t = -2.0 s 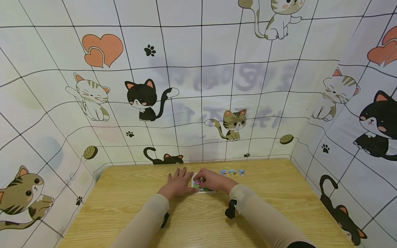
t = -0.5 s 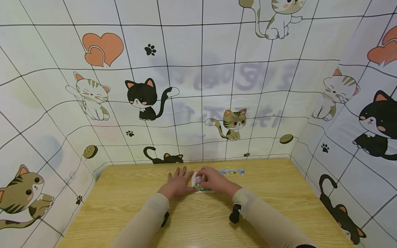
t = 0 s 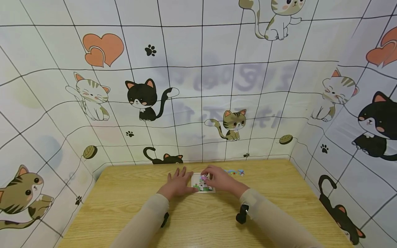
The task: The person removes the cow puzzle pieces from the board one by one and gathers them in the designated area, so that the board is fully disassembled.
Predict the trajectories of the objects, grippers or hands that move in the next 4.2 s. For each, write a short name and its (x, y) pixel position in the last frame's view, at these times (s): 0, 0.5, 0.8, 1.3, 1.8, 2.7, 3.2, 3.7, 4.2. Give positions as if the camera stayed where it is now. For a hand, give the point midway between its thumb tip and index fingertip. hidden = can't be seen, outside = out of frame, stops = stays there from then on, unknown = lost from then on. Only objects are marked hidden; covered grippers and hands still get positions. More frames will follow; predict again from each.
pink cow-face puzzle piece: (203, 178) (210, 177) (214, 178) (221, 178) (224, 177) stops
right hand: (205, 179) (212, 179) (216, 179) (222, 179) (226, 179) stops

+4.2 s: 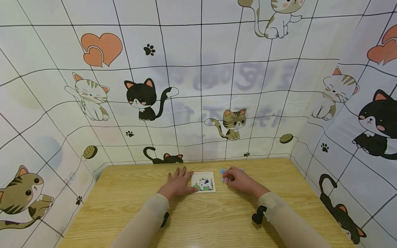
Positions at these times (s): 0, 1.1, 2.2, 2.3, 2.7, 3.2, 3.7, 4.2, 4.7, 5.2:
white cow-body puzzle piece: (203, 181) (203, 181) (203, 182) (203, 182) (203, 181) (203, 180) (204, 179) (211, 177) (220, 176) (225, 177)
right hand: (227, 181) (214, 181) (203, 183) (203, 183) (203, 182) (205, 180) (207, 178) (215, 176) (223, 175) (229, 176)

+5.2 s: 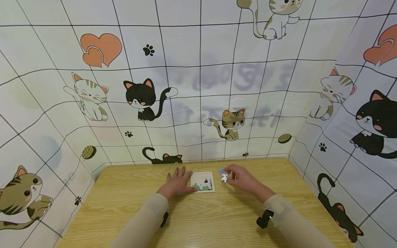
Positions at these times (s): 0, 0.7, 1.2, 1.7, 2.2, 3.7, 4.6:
white cow-body puzzle piece: (225, 177) (232, 178) (234, 178) (234, 179) (233, 180) (233, 180) hidden
right hand: (228, 176) (235, 177) (237, 177) (237, 178) (236, 179) (236, 179) (217, 179)

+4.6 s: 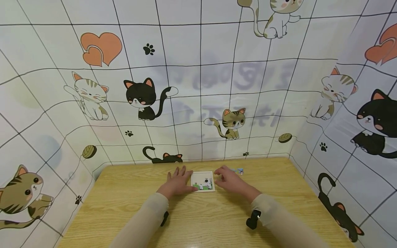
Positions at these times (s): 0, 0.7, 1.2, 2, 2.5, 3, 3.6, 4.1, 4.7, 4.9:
black-spotted puzzle piece: (209, 180) (208, 181) (208, 180) (209, 179) (209, 179) (212, 178) (220, 176) (226, 176) (235, 176) (237, 176)
right hand: (217, 178) (209, 183) (208, 183) (210, 182) (211, 181) (215, 178) (222, 177) (230, 176) (238, 176) (240, 176)

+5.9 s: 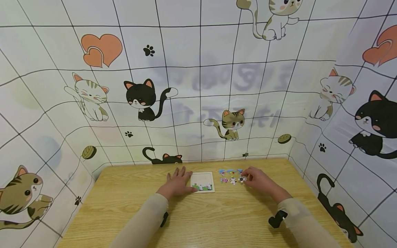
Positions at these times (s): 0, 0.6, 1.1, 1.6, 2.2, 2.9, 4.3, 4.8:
right hand: (245, 180) (244, 181) (244, 181) (244, 181) (239, 180) (206, 182) (198, 188) (198, 187)

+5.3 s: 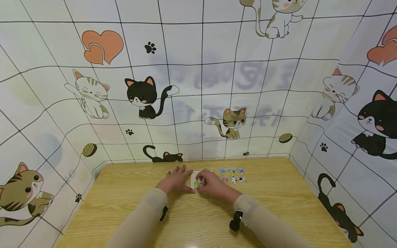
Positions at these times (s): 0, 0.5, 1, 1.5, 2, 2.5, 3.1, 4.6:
green grass corner puzzle piece: (198, 184) (206, 182) (216, 181) (223, 181) (225, 182) (226, 184) (226, 187) (226, 188)
right hand: (199, 185) (207, 182) (218, 182) (225, 181) (228, 182) (228, 184) (229, 188) (228, 188)

